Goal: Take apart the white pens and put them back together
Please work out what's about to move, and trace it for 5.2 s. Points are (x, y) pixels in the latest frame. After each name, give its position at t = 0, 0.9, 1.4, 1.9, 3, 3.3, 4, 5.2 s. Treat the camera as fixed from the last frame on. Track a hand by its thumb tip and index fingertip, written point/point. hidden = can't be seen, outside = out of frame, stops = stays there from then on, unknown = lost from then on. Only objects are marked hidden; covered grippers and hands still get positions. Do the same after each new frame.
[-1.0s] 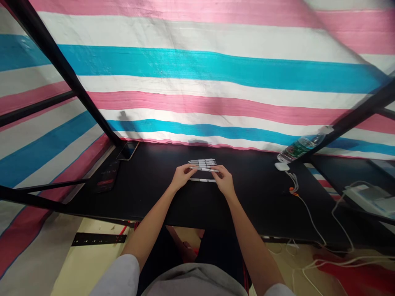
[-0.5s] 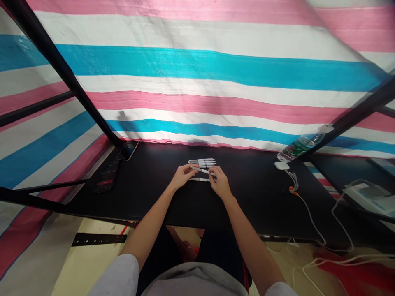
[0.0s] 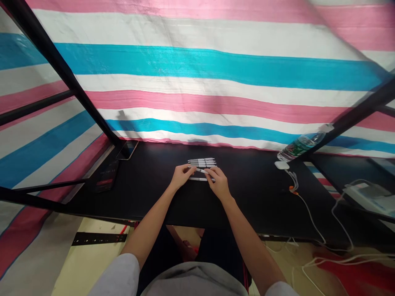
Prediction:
white pen: (204, 171) (206, 173) (210, 174) (208, 174) (220, 169) (223, 169) (220, 167) (211, 175)
left hand: (196, 167)/(196, 172) (194, 165)/(193, 175) (185, 161)/(187, 163) (198, 169)/(198, 169) (187, 160)/(187, 161) (187, 160)/(186, 161) (187, 160)/(186, 161) (197, 169)/(198, 168)
right hand: (207, 173)/(203, 170) (207, 174)/(202, 171) (208, 173)/(204, 170) (207, 174)/(202, 170) (219, 166)/(218, 160) (225, 163)/(220, 161) (218, 168)/(220, 166) (207, 174)/(205, 174)

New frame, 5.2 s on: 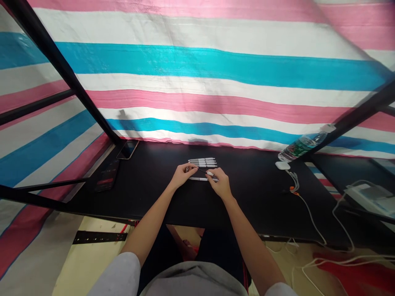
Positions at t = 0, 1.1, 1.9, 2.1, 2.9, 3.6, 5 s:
left hand: (198, 169)/(198, 168) (194, 165)/(195, 166) (190, 161)/(194, 163) (190, 161)/(194, 159) (190, 161)/(187, 168) (194, 167)/(193, 165) (197, 169)/(197, 168)
right hand: (207, 174)/(205, 174) (207, 174)/(204, 174) (213, 171)/(210, 170) (213, 170)/(210, 170) (214, 170)/(211, 169) (214, 170)/(211, 169) (211, 173)/(205, 169)

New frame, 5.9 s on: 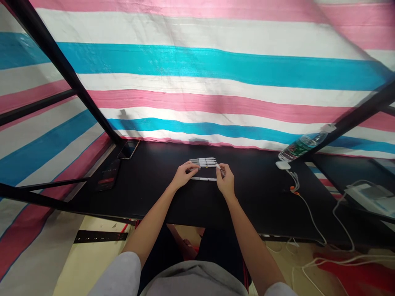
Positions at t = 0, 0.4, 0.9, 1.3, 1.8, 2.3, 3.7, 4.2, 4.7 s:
white pen: (220, 169) (212, 169) (205, 172) (205, 172) (207, 170) (209, 168) stops
right hand: (217, 168)/(217, 166) (213, 170)/(209, 167) (208, 174)/(204, 170) (208, 174)/(204, 170) (209, 171)/(208, 168) (215, 167)/(213, 168) (218, 166)/(217, 167) stops

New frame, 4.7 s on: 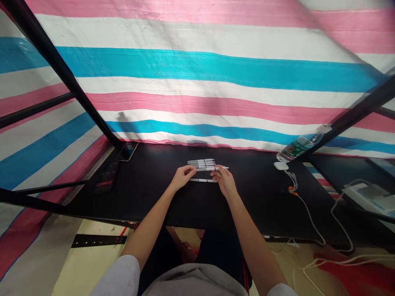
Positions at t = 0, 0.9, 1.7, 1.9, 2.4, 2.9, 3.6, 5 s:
white pen: (210, 169) (216, 170) (205, 173) (204, 174) (203, 175) (203, 176) (204, 176) (200, 176)
left hand: (197, 170)/(196, 173) (191, 164)/(194, 168) (198, 172)/(199, 173) (197, 174)/(198, 175) (200, 178)/(200, 175) (200, 180)/(201, 174) (198, 177)/(200, 175) (190, 169)/(192, 168)
right hand: (219, 166)/(216, 167) (232, 165)/(225, 169) (215, 169)/(214, 169) (212, 172)/(210, 171) (207, 174)/(205, 175) (208, 173)/(205, 175) (210, 173)/(206, 175) (217, 170)/(213, 166)

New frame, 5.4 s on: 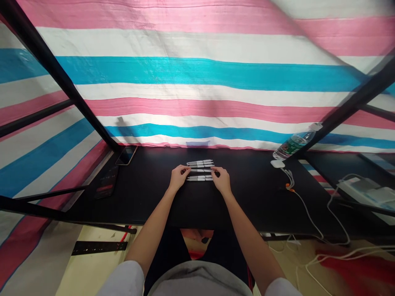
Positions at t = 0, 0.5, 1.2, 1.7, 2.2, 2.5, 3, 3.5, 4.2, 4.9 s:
white pen: (201, 169) (203, 169) (201, 171) (202, 172) (200, 174) (203, 175) (206, 178) (208, 177) (206, 177) (216, 172)
left hand: (190, 169)/(192, 169) (192, 167)/(193, 167) (191, 167)/(190, 174) (196, 170)/(196, 167) (193, 168)/(187, 177) (196, 172)/(197, 170) (191, 166)/(187, 175) (178, 160)/(180, 164) (195, 169)/(195, 169) (185, 162)/(185, 165)
right hand: (213, 171)/(210, 169) (214, 168)/(212, 167) (208, 173)/(208, 173) (209, 176)/(204, 174) (203, 177)/(199, 172) (204, 178)/(201, 175) (204, 177)/(198, 172) (206, 176)/(201, 172) (204, 178)/(199, 172) (217, 167)/(211, 166)

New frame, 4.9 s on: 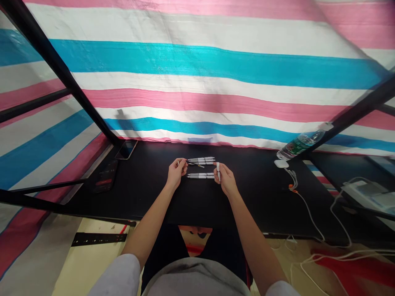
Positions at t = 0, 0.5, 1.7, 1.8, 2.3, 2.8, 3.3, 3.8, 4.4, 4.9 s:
white pen: (218, 170) (218, 168) (211, 174) (211, 174) (212, 174) (211, 175) (211, 175) (214, 173) (208, 175) (215, 173)
left hand: (186, 159)/(186, 162) (186, 159)/(186, 162) (199, 169)/(199, 167) (198, 168)/(198, 166) (191, 162)/(191, 165) (194, 165)/(194, 166) (198, 168)/(197, 168) (193, 163)/(192, 164) (199, 169)/(196, 173) (186, 159)/(192, 159)
right hand: (219, 164)/(213, 164) (215, 169)/(218, 168) (209, 174)/(204, 173) (209, 174)/(204, 173) (210, 173)/(206, 172) (209, 173)/(205, 173) (209, 174)/(204, 170) (212, 171)/(208, 168) (205, 175)/(200, 172) (213, 170)/(208, 168)

